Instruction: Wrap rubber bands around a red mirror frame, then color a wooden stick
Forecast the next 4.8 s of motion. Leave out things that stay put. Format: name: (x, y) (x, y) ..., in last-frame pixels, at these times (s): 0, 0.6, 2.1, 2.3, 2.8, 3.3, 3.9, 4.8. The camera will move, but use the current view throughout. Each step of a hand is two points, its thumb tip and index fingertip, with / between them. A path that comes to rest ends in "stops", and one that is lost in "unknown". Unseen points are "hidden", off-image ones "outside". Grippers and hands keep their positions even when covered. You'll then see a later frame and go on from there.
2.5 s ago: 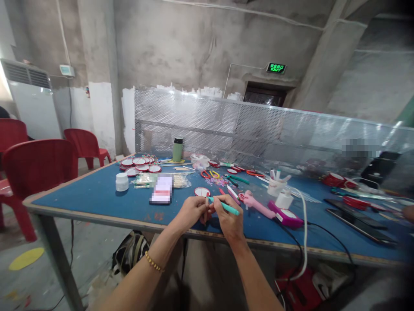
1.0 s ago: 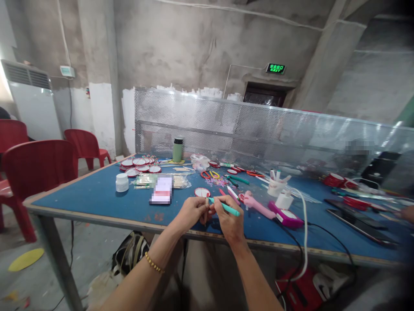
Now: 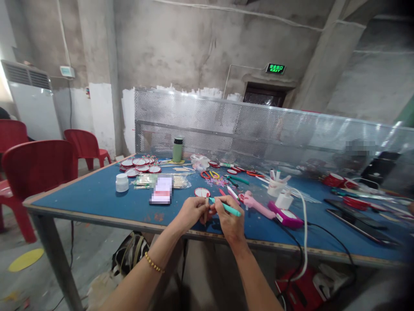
teal marker pen: (225, 207) (225, 207) (228, 207) (228, 207) (231, 208) (231, 208) (232, 209) (236, 203)
right hand: (215, 198)/(215, 203) (216, 199)/(214, 203) (218, 197)/(217, 202) (218, 197)/(217, 202) (220, 197)/(219, 202) (221, 197)/(220, 202) (222, 197)/(221, 203) (229, 192)/(227, 198)

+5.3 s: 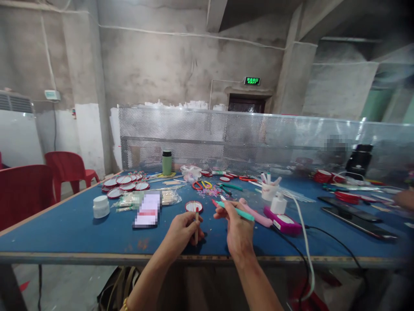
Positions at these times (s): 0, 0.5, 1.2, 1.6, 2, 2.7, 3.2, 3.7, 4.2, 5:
teal marker pen: (235, 211) (218, 220) (216, 221) stops
left hand: (203, 220)/(203, 222) (204, 219)/(202, 226) (203, 219)/(200, 231) stops
right hand: (225, 200)/(223, 206) (208, 210)/(207, 216) (202, 212)/(203, 216) stops

